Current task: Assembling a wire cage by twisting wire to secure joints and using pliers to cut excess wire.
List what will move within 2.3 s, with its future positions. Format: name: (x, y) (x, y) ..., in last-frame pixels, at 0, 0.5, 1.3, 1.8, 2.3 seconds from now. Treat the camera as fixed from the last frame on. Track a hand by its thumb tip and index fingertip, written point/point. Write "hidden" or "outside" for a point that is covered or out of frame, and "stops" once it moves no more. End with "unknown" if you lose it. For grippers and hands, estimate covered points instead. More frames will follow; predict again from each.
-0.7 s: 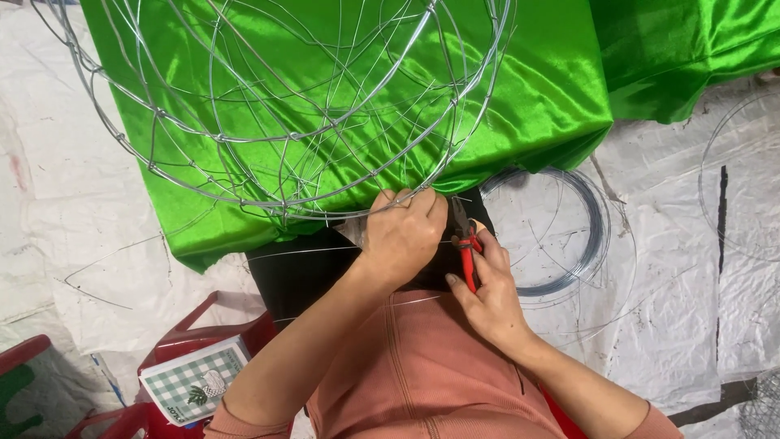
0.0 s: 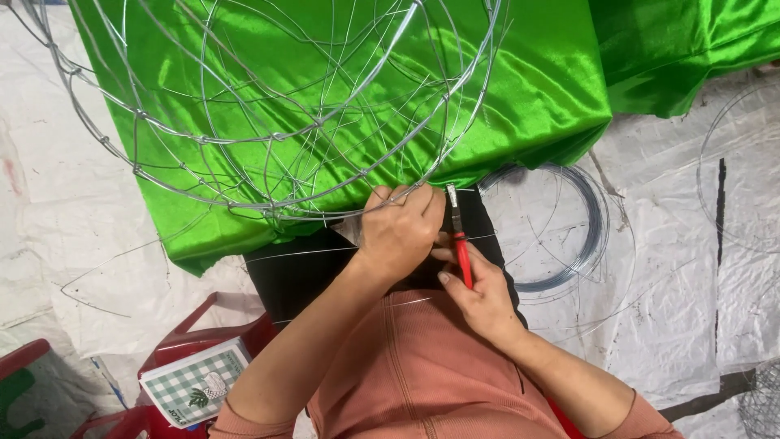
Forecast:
red-handled pliers: (459, 238) (467, 244) (461, 245) (453, 239) (455, 258)
round wire cage frame: (274, 98) (265, 96) (264, 97) (264, 97) (252, 103)
left hand: (433, 201)/(436, 198) (431, 195)/(435, 196) (427, 196)/(430, 201) (420, 203)/(427, 205) (393, 221)/(405, 230)
right hand: (439, 276)/(433, 252) (470, 293)/(440, 259) (454, 294)/(434, 264) (445, 274)/(436, 253) (463, 308)/(441, 285)

